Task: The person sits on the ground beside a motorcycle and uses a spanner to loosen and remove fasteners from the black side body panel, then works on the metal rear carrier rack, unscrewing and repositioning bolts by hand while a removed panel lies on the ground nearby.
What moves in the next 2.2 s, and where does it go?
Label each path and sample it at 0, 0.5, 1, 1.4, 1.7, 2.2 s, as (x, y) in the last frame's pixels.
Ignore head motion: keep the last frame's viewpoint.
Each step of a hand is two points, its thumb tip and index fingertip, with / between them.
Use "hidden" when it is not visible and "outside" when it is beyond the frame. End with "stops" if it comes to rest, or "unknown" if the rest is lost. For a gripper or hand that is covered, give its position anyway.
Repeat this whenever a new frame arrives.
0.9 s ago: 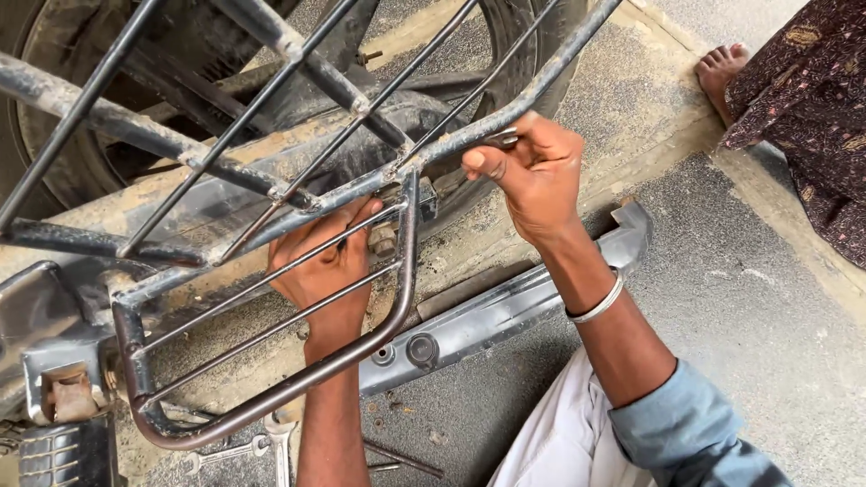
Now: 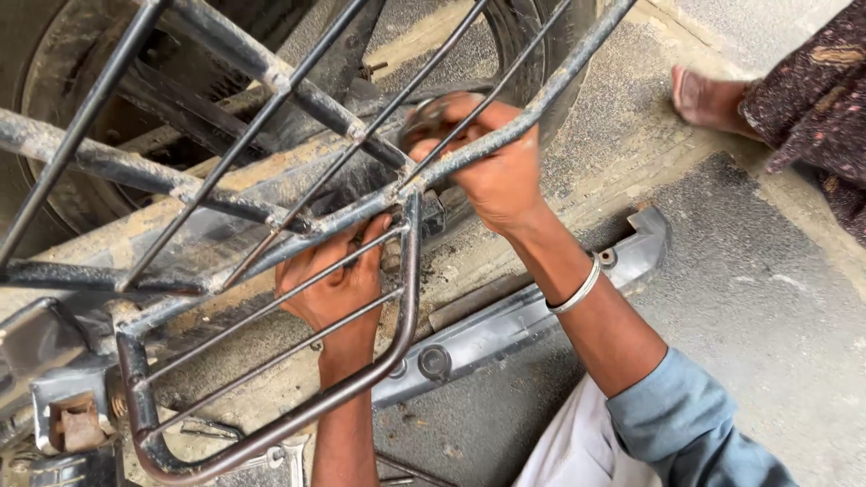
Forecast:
small metal spanner: (424, 118) (370, 98) (429, 111) (482, 162) (488, 168) hidden
left hand: (385, 220)/(360, 213) (384, 218)/(367, 213) (380, 222)/(363, 209) (383, 238)/(370, 221) (383, 238)/(373, 222) (368, 234)/(363, 219)
right hand: (415, 149)/(429, 124) (375, 140)/(356, 57) (407, 134)/(411, 95) (473, 153)/(476, 132) (474, 171)/(482, 148) (473, 188)/(486, 167)

